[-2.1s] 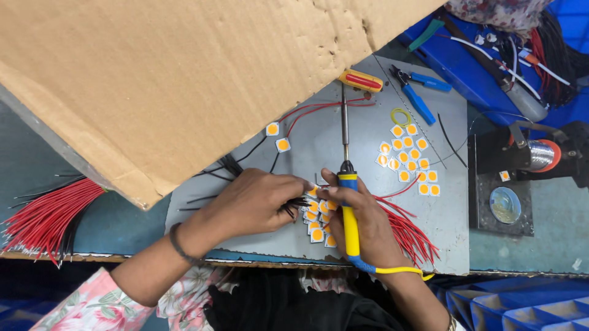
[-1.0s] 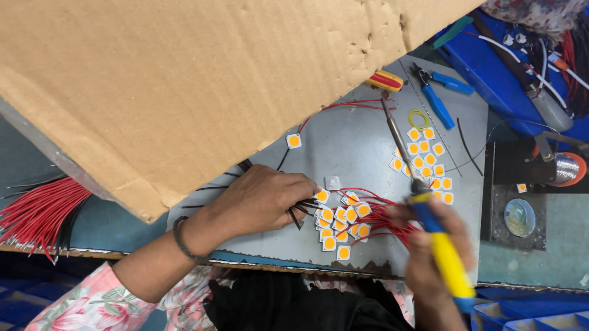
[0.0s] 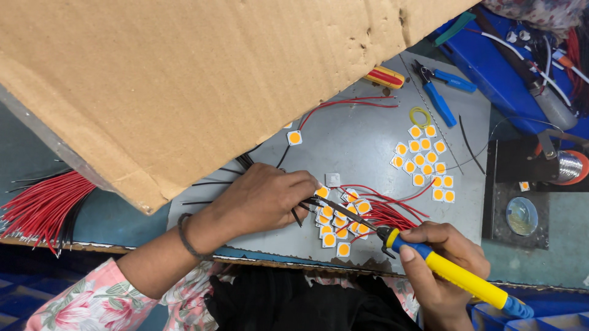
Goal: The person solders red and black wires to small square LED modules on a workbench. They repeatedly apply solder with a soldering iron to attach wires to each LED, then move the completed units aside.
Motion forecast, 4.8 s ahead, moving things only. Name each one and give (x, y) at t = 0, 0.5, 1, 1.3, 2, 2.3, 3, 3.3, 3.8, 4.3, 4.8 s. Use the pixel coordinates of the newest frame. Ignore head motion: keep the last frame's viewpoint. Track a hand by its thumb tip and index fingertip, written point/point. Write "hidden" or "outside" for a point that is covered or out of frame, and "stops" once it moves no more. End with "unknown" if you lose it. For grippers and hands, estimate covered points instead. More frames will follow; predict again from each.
yellow and blue soldering iron: (401, 243) (400, 243) (409, 245) (409, 246) (415, 252) (424, 258) (407, 211) (367, 205) (379, 201) (382, 209) (453, 237)
bunch of black wires: (270, 184) (269, 183) (271, 182) (274, 183) (277, 190) (277, 191) (254, 170) (245, 176) (258, 205) (265, 208) (271, 207)
square LED module with lead wires: (322, 192) (320, 192) (320, 191) (321, 192) (324, 194) (322, 194) (315, 137) (309, 131) stops
left hand: (304, 209)/(307, 192) (304, 211)/(307, 194) (312, 213)/(314, 196) (316, 216)/(319, 198) (318, 217)/(321, 204) (316, 217)/(318, 205) (301, 168)/(298, 151) (296, 168)/(294, 155) (306, 234)/(308, 221) (311, 239)/(318, 221) (320, 242)/(321, 224)
right hand: (407, 245)/(412, 234) (402, 246)/(407, 236) (409, 244)/(415, 236) (409, 246)/(414, 240) (416, 252)/(418, 243) (428, 259)/(431, 251) (391, 245)/(397, 218) (347, 233)/(359, 221) (354, 227)/(371, 211) (359, 226)/(374, 219) (453, 271)/(469, 231)

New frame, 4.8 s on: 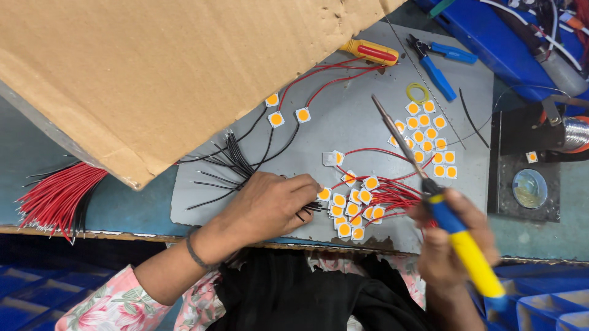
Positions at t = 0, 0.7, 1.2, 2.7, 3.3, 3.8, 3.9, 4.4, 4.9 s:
yellow and blue soldering iron: (436, 200) (415, 248) (410, 256) (432, 257) (445, 203) (380, 177) (370, 183) stops
bunch of black wires: (260, 182) (266, 189) (270, 190) (277, 192) (264, 185) (239, 165) (238, 164) (264, 184) (270, 174)
square LED module with lead wires: (324, 194) (332, 201) (335, 201) (339, 203) (325, 178) (298, 127) (303, 125) stops
square LED module with lead wires: hidden hidden hidden hidden hidden (347, 185) (337, 192) stops
left hand: (309, 214)/(309, 197) (312, 218)/(317, 204) (315, 218)/(316, 207) (324, 223)/(320, 214) (310, 195)/(311, 179) (289, 156)/(285, 150) (292, 169)/(290, 161) (315, 210)/(313, 199) (313, 208)/(318, 192)
right hand: (435, 231)/(453, 194) (417, 243)/(418, 236) (410, 255)/(411, 247) (434, 255)/(436, 247) (438, 235)/(451, 204) (364, 202)/(368, 189) (357, 205)/(360, 195) stops

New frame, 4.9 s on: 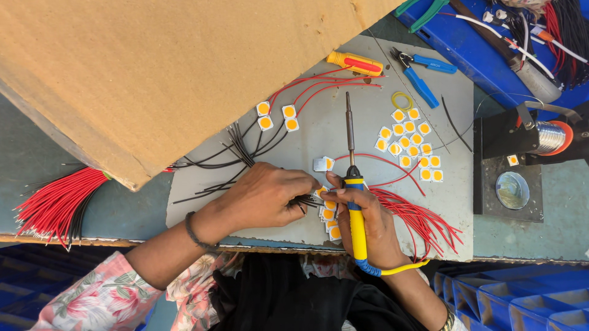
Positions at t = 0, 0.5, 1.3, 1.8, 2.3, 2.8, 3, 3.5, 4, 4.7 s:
yellow and blue soldering iron: (354, 183) (434, 202) (397, 236) (384, 248) (388, 245) (381, 243) (382, 243) (406, 217) (363, 155) (410, 164)
bunch of black wires: (260, 175) (258, 174) (259, 176) (258, 176) (256, 176) (256, 176) (259, 174) (260, 174) (252, 173) (226, 161)
square LED module with lead wires: (321, 191) (322, 192) (322, 192) (322, 192) (322, 192) (322, 192) (323, 192) (323, 192) (319, 191) (296, 126)
square LED module with red wire: (319, 165) (319, 165) (319, 165) (319, 165) (319, 165) (319, 165) (319, 165) (319, 165) (319, 165) (349, 160)
left hand: (301, 206)/(305, 192) (301, 204)/(309, 190) (300, 208)/(311, 191) (301, 210)/(312, 191) (300, 210)/(307, 194) (300, 214)/(303, 195) (303, 213)/(305, 196) (303, 210)/(304, 196) (298, 211)/(300, 196) (277, 155)/(276, 144)
right hand: (341, 206)/(343, 194) (437, 229)/(443, 195) (396, 231)/(392, 219) (378, 245)/(378, 234) (387, 241)/(388, 232) (378, 240)/(376, 230) (378, 239)/(377, 228) (403, 216)/(410, 199) (337, 186)/(353, 167) (370, 180)/(396, 177)

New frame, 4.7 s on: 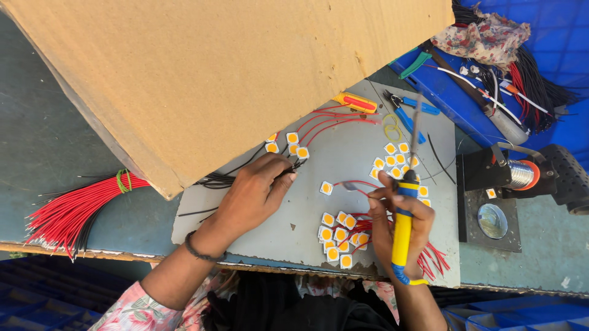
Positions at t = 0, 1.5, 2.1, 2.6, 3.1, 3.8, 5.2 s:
yellow and blue soldering iron: (408, 188) (365, 174) (406, 187) (426, 229) (398, 226) (391, 233) (404, 223)
bunch of black wires: (246, 179) (271, 186) (276, 186) (275, 180) stops
square LED module with lead wires: (303, 153) (309, 132) stops
square LED module with lead wires: (328, 219) (328, 219) (328, 204) (326, 199) (329, 197) (329, 200) (326, 194)
square LED module with red wire: (350, 186) hidden (379, 196) stops
left hand: (292, 176)/(291, 166) (308, 218)/(311, 206) (311, 217)/(317, 203) (311, 215)/(313, 200) (313, 214)/(311, 203) (312, 216)/(312, 205) (310, 210)/(310, 203)
right hand: (372, 203)/(396, 200) (350, 196)/(361, 180) (390, 210)/(400, 187) (444, 229)/(440, 227) (402, 222)/(405, 220) (389, 238)/(396, 234) (405, 223)/(410, 218)

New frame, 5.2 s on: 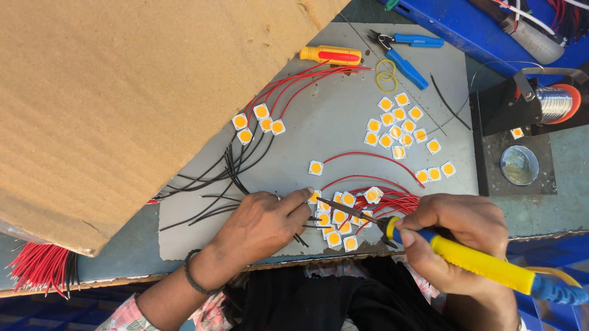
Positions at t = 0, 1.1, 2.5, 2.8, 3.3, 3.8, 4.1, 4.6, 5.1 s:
yellow and blue soldering iron: (405, 234) (390, 238) (388, 236) (401, 230) (380, 236) (380, 239) (400, 232) (384, 228) (411, 218)
right hand: (406, 234)/(412, 225) (388, 243)/(395, 236) (385, 237)/(394, 232) (400, 232)/(409, 224) (378, 239)/(389, 232) (380, 246)/(387, 238) (397, 233)/(407, 226) (381, 233)/(390, 224) (418, 220)/(428, 206)

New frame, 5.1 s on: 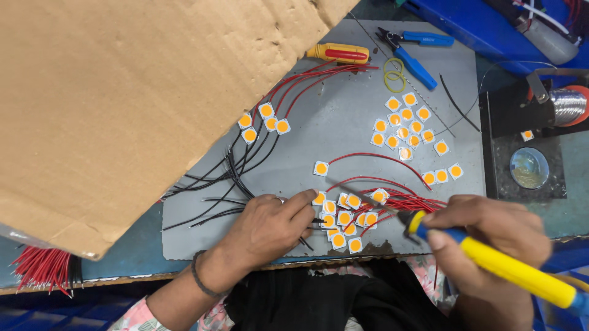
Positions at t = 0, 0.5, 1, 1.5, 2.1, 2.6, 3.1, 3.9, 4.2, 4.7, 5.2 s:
yellow and blue soldering iron: (427, 228) (440, 181) (363, 174) (374, 177) outside (581, 194) (571, 188) (569, 182) (566, 181) outside (563, 208)
bunch of black wires: (251, 196) (207, 197) (226, 208) (253, 199) (250, 192) (250, 197) (250, 195) (248, 196) (246, 196) (245, 193) (242, 200)
square LED module with lead wires: (318, 198) (252, 134) (270, 129) stops
square LED module with red wire: (320, 168) (320, 168) (322, 178) (325, 185) (322, 184) (320, 186) (320, 185) (320, 184) (319, 185) (320, 184) (314, 187)
left hand: (307, 230)/(302, 216) (258, 175)/(247, 158) (288, 212)/(291, 199) (320, 213)/(317, 202) (315, 206)/(312, 197) (315, 209)/(310, 205) (314, 207)/(309, 202) (312, 207)/(306, 204) (310, 207)/(309, 198) (311, 209)/(312, 195) (305, 213)/(306, 200)
right hand: (435, 230)/(446, 216) (430, 227)/(439, 188) (341, 210)/(349, 193) (354, 212)/(361, 196) outside outside (587, 193)/(583, 187) (583, 189)/(583, 183) (580, 187)/(580, 180) outside outside/(561, 197)

